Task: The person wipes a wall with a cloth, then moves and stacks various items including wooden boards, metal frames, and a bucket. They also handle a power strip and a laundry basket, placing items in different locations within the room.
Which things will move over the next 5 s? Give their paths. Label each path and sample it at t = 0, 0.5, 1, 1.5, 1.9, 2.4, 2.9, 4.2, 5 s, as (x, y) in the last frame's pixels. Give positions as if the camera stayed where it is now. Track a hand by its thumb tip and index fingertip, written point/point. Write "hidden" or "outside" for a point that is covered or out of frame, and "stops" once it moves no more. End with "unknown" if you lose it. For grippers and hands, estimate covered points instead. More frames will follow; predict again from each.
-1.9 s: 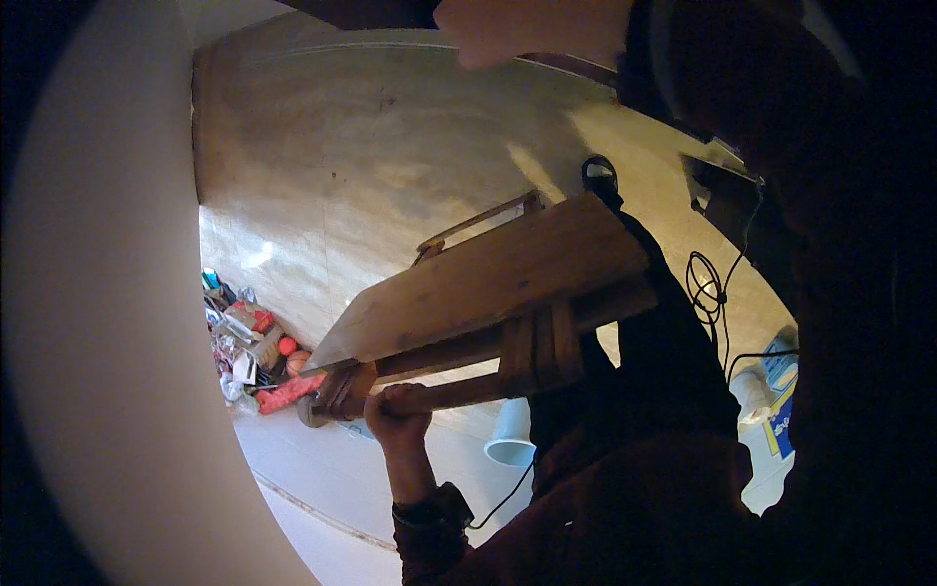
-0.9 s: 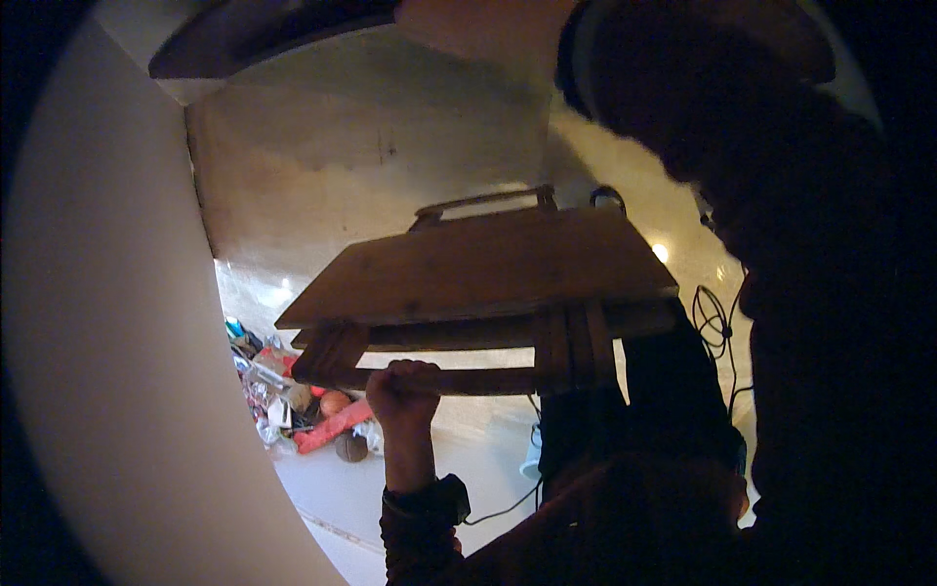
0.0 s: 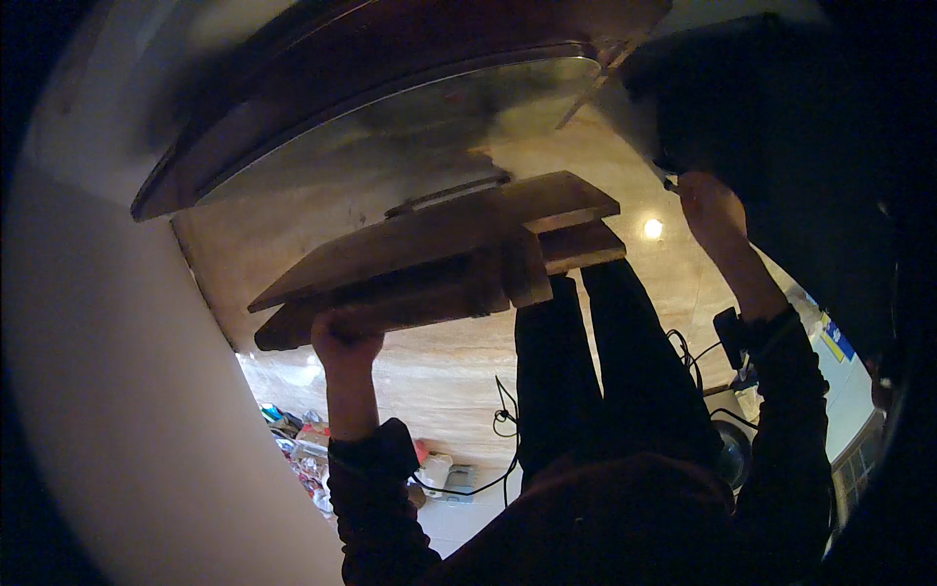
light wooden folding table: (436, 261) (420, 208) (403, 166) (204, 62) stops
left hand: (332, 312)/(335, 306) (296, 265)/(302, 266) (261, 208)/(274, 187) (271, 237)/(297, 227) (355, 364)/(371, 350) (372, 385)/(384, 372) (347, 282)/(356, 268) (458, 527)/(459, 516) (380, 533)/(382, 527)
right hand: (687, 187)/(688, 184) (714, 260)/(716, 259) (710, 256)/(712, 254) (680, 255)/(684, 251) (614, 211)/(617, 208) (399, 131)/(404, 126) (274, 77)/(277, 72) (248, 396)/(248, 387) (252, 426)/(251, 418)

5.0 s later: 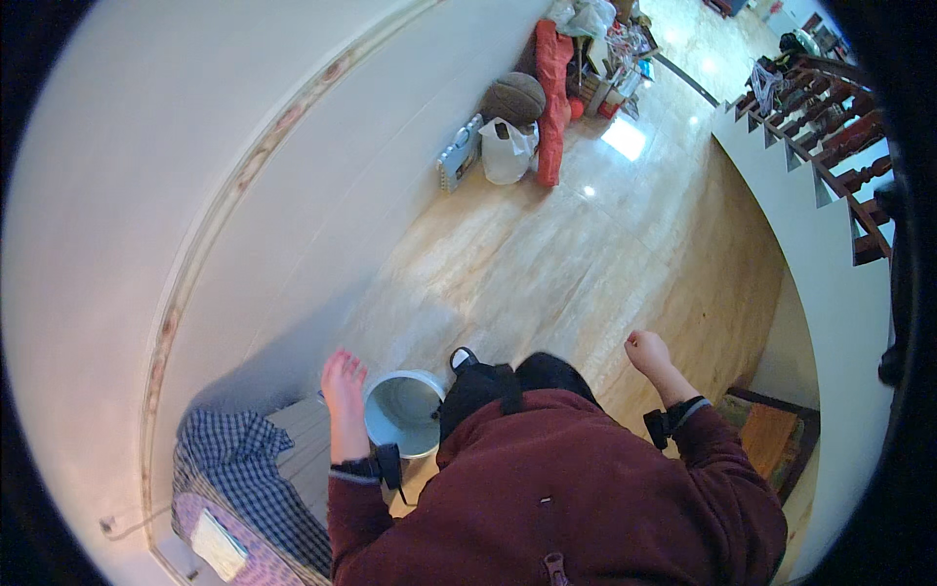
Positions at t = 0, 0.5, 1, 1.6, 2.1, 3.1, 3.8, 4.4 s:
gray plastic folding stool: (460, 152) (460, 152) (460, 152) (467, 139) (473, 159) (625, 236) (654, 425) (618, 558)
left hand: (339, 356)/(342, 348) (448, 141)/(447, 142) (457, 152)/(454, 152) (452, 160)/(450, 164) (444, 165)/(444, 163) (634, 219)/(631, 215) (682, 418)/(678, 417) (651, 573)/(645, 572)
right hand: (632, 344)/(634, 344) (654, 322)/(654, 330) (594, 355)/(593, 363) (541, 361)/(538, 366) (532, 364)/(524, 369) (478, 396)/(477, 396) (459, 422)/(456, 418) (439, 476)/(437, 470)

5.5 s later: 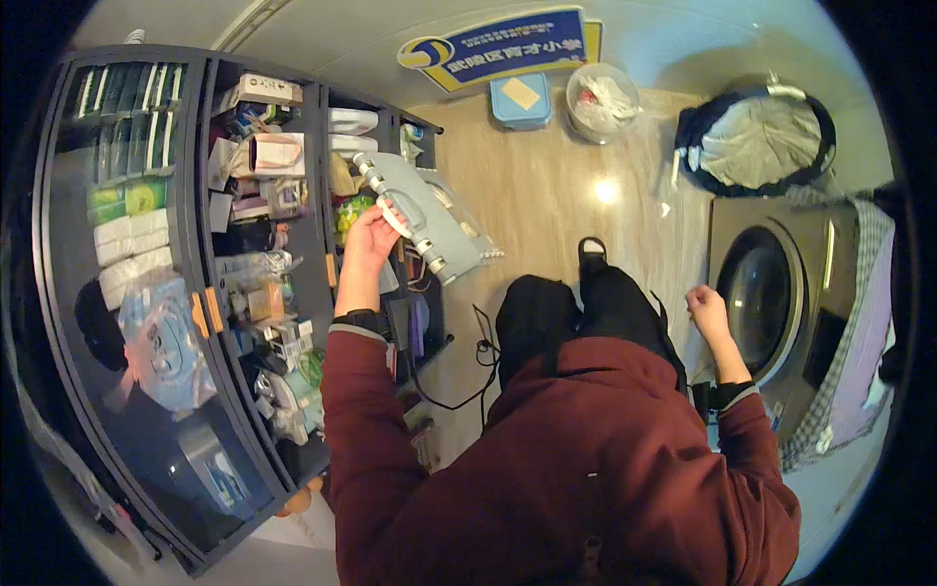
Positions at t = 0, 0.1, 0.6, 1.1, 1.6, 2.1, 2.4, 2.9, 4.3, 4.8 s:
gray plastic folding stool: (429, 215) (427, 205) (428, 117) (419, 107) (403, 107) (396, 109) (397, 111) (399, 103) stops
blue and yellow sign board: (501, 50) (501, 50) (501, 50) (501, 50) (501, 50) (501, 50) (501, 50) (501, 50) (398, 32) (353, 54)
left hand: (376, 216)/(387, 209) (378, 198)/(388, 192) (403, 111)/(407, 110) (402, 104)/(402, 104) (387, 100)/(391, 98) (382, 102)/(384, 101) (383, 102)/(385, 100) (387, 102)/(389, 101) (351, 33)/(352, 32) (317, 55)/(317, 57)
right hand: (687, 298)/(687, 302) (693, 287)/(692, 293) (653, 263)/(656, 269) (664, 254)/(668, 260) (674, 260)/(680, 263) (661, 246)/(670, 250) (656, 232)/(665, 236) (656, 228)/(664, 232) (641, 161)/(644, 171) (622, 183)/(624, 192)

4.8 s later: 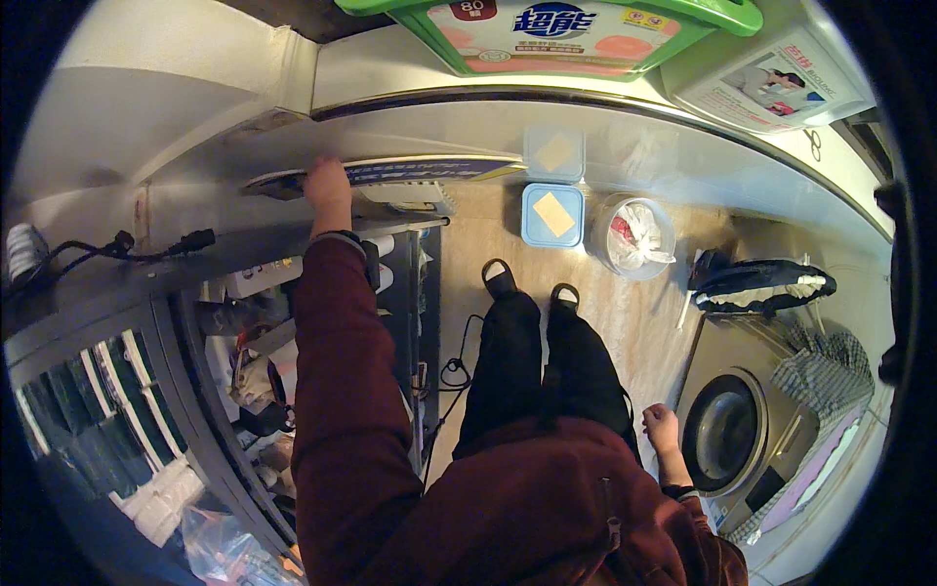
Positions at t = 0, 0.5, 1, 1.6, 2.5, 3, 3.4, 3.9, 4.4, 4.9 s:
blue and yellow sign board: (384, 173) (372, 171) (358, 171) (350, 169) (369, 176) stops
left hand: (332, 167)/(331, 168) (325, 167)/(316, 160) (340, 163)/(331, 165) (334, 161)/(348, 166) (431, 260)/(434, 252) (465, 500)/(458, 493) (523, 547)/(514, 544) (561, 565)/(555, 564) (602, 568)/(599, 569) (632, 555)/(630, 555)
right hand: (648, 412)/(646, 415) (643, 417)/(642, 420) (648, 418)/(647, 422) (651, 419)/(651, 423) (687, 309)/(687, 312) (646, 258)/(647, 253) (667, 288)/(670, 290) (534, 461)/(552, 441) (440, 405)/(441, 399) (458, 481)/(458, 475)

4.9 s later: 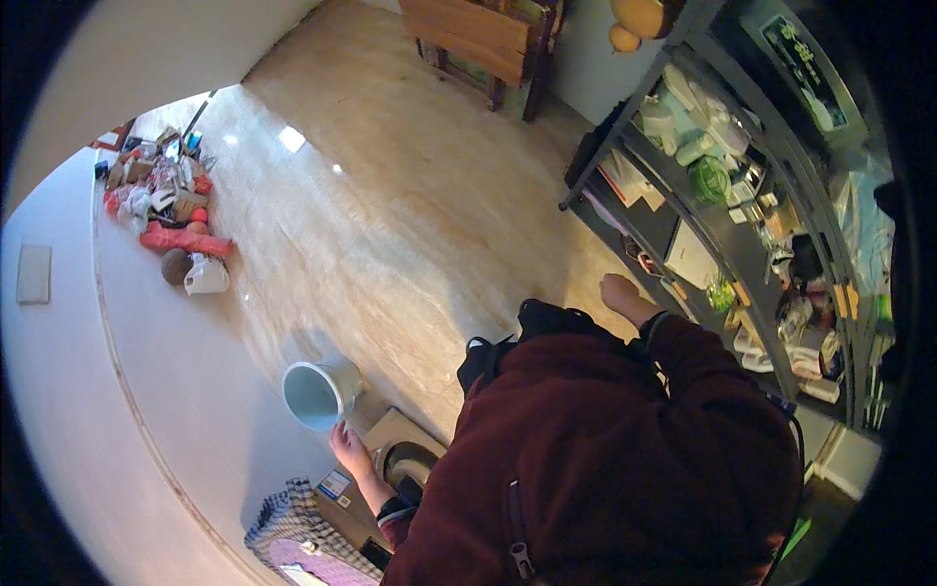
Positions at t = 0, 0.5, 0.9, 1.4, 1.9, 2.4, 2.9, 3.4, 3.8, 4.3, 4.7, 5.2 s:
left hand: (350, 431)/(343, 421) (318, 321)/(319, 309) (354, 268)/(361, 256) (468, 229)/(481, 218) (427, 250)/(438, 239) (394, 274)/(401, 261) (395, 270)/(402, 257) (400, 268)/(407, 257) (401, 270)/(407, 259) (407, 271)/(415, 260) (413, 272)/(421, 259) (415, 249)/(424, 239)
right hand: (603, 286)/(607, 289) (617, 388)/(620, 390) (552, 471)/(555, 469) (530, 493)/(530, 491) (569, 463)/(567, 462) (596, 437)/(595, 437) (584, 444)/(583, 445) (583, 441)/(581, 441) (583, 438)/(583, 438) (572, 448)/(574, 445) (567, 455)/(566, 455) (565, 458)/(561, 454)

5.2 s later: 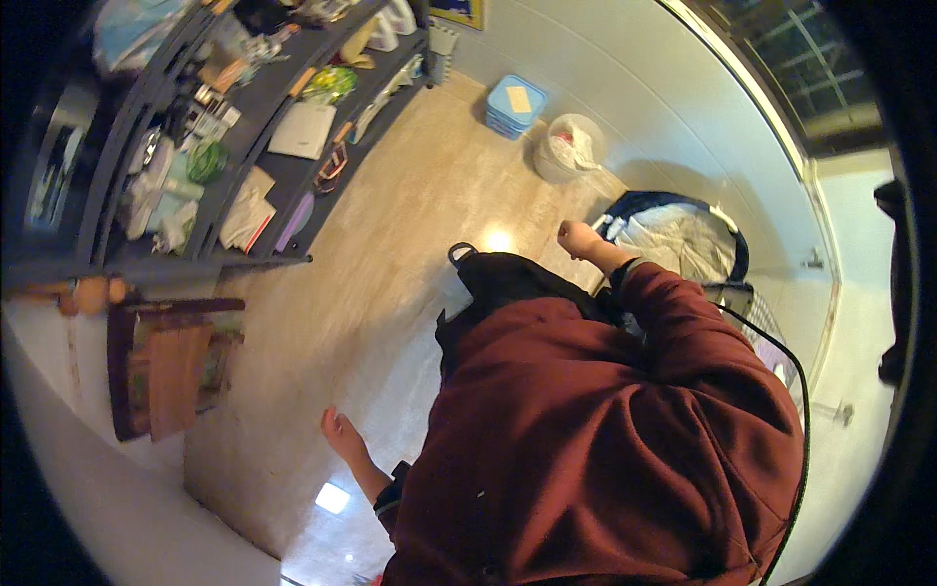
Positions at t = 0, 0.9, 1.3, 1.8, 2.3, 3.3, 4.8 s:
white bucket with plastic bags inside: (568, 148) (568, 148) (568, 148) (578, 149) (580, 145) (515, 151) (345, 313)
left hand: (339, 417)/(331, 408) (404, 299)/(399, 295) (380, 289)/(375, 283) (379, 254)/(374, 255) (391, 240)/(388, 237) (394, 414)/(385, 407) outside
right hand: (564, 236)/(562, 240) (568, 157)/(566, 168) (569, 169)/(556, 175) (566, 169)/(561, 168) (605, 160)/(601, 159) (541, 111)/(544, 122) (280, 291)/(293, 287)

